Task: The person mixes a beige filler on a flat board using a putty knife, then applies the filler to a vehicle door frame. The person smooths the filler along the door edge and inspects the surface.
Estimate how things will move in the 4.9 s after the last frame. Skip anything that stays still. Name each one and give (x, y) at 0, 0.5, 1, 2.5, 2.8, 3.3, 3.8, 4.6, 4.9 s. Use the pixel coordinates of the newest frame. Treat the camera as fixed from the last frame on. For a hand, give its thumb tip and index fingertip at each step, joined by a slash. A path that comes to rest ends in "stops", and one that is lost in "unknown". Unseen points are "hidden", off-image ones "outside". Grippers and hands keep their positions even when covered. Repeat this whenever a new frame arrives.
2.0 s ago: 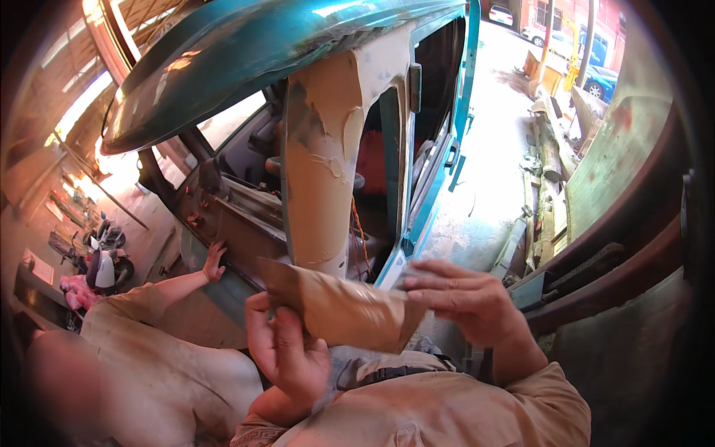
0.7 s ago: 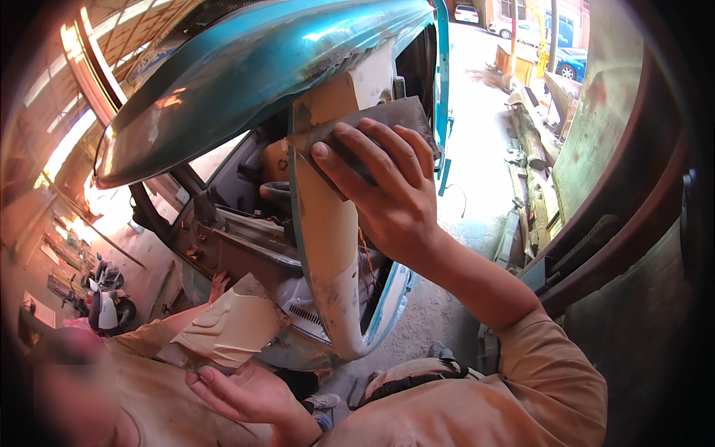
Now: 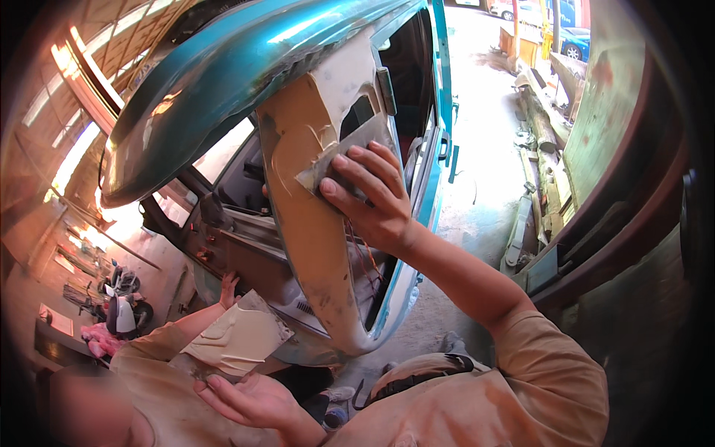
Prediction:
flat metal mixing board with beige filler: (235, 339) (230, 346) (233, 334) (379, 364) (375, 391) (312, 399) (296, 399) (290, 413) (295, 415)
dark rectangular metal putty spreader: (346, 160) (350, 174) (519, 141) (438, 283) (410, 372) (437, 352) (348, 400) (332, 252) (340, 244)
left hand: (209, 384)/(197, 370) (207, 392)/(193, 377) (201, 383)/(203, 385) (342, 395)/(329, 379) (330, 406)/(326, 396) (286, 433)/(278, 421) (270, 436)/(269, 422) (276, 446)/(267, 434) outside/(271, 438)
right hand: (341, 200)/(321, 189) (340, 217)/(327, 207) (503, 148)/(504, 125) (472, 263)/(437, 255) (433, 378)/(402, 369) (445, 360)/(432, 349) (355, 428)/(332, 431) (356, 289)/(326, 304) (359, 284)/(332, 298)

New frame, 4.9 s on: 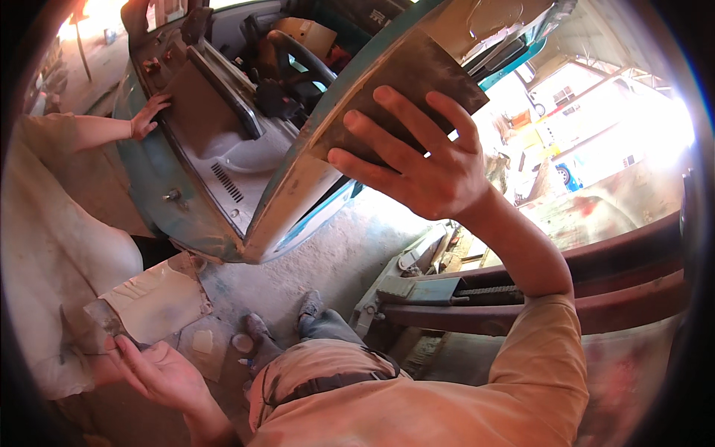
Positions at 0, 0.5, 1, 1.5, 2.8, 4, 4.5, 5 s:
flat metal mixing board with beige filler: (151, 304) (152, 306) (166, 283) (157, 305) (225, 279) (231, 264) (251, 264) (258, 256)
dark rectangular metal putty spreader: (402, 101) (406, 128) (404, 158) (358, 140) (427, 215) (351, 317) (341, 300) (319, 264)
left hand: (125, 352)/(112, 327) (129, 359)/(112, 334) (124, 327)/(114, 301) (130, 352)/(117, 328) (160, 299)/(156, 265) (169, 258)/(187, 242) (222, 262)/(248, 246) (245, 281)/(268, 272)
right hand: (372, 160)/(338, 152) (371, 165)/(357, 169) (374, 197)/(355, 195) (337, 192)/(305, 186) (425, 234)/(433, 209) (375, 297)/(368, 275) (365, 281)/(372, 252) (344, 237)/(353, 220)

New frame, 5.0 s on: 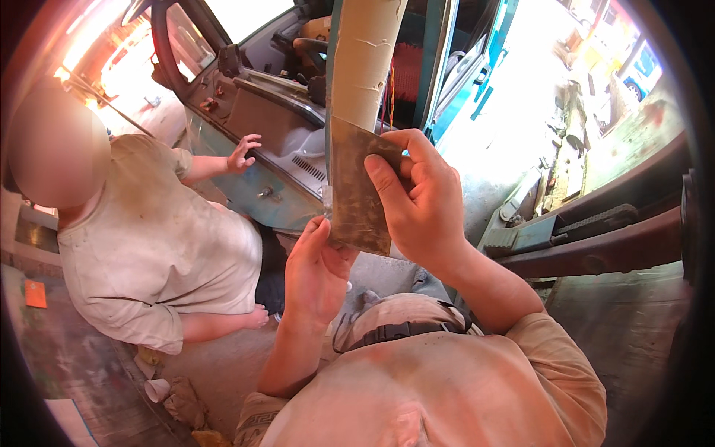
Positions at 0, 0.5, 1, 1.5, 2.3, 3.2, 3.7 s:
flat metal mixing board with beige filler: (327, 201) (330, 208) (332, 215) (310, 216) (341, 224) (328, 247) (300, 251)
dark rectangular metal putty spreader: (363, 188) (362, 189) (436, 185) (404, 226) (397, 228) (374, 265) (430, 238)
left hand: (321, 223)/(338, 212) (325, 224)/(340, 213) (283, 226)/(292, 208) (257, 243)/(254, 220) (307, 256)/(292, 221) (305, 254)/(309, 227) (245, 266)/(239, 234)
right hand: (373, 161)/(382, 149) (377, 168)/(385, 157) (466, 156)/(463, 139) (420, 195)/(417, 187) (413, 200)/(412, 190) (406, 288)/(381, 266) (437, 242)/(424, 230)

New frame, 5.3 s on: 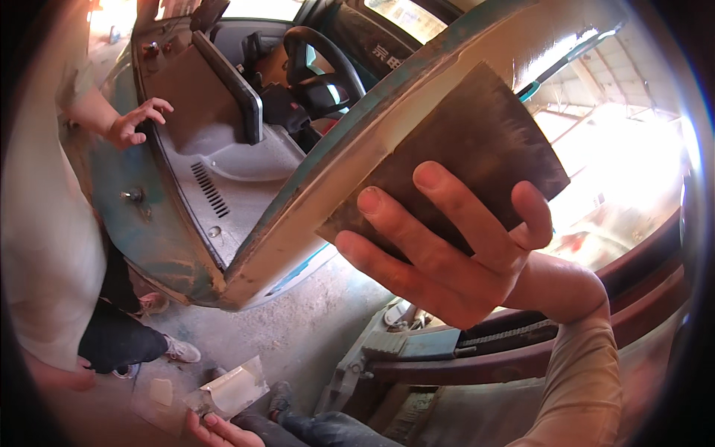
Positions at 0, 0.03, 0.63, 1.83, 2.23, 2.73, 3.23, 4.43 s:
flat metal mixing board with beige filler: (229, 392) (231, 392) (245, 397) (262, 400) (261, 403) (267, 398) (265, 399) (298, 409)
dark rectangular metal putty spreader: (452, 168) (453, 166) (421, 184) (340, 213) (373, 217) (305, 261) (314, 256) (401, 313)
left hand: (209, 416)/(195, 403) (211, 416)/(197, 404) (227, 415)/(218, 408) (244, 419)/(232, 409) (245, 419)/(232, 411) (249, 413)/(240, 404) (247, 415)/(237, 407) (247, 428)/(226, 407)
right hand: (384, 243)/(356, 234) (384, 239)/(357, 232) (362, 222)/(339, 213) (305, 254)/(277, 259) (327, 253)/(314, 255) (279, 290)/(254, 294) (291, 280)/(266, 289) (428, 322)/(414, 293)

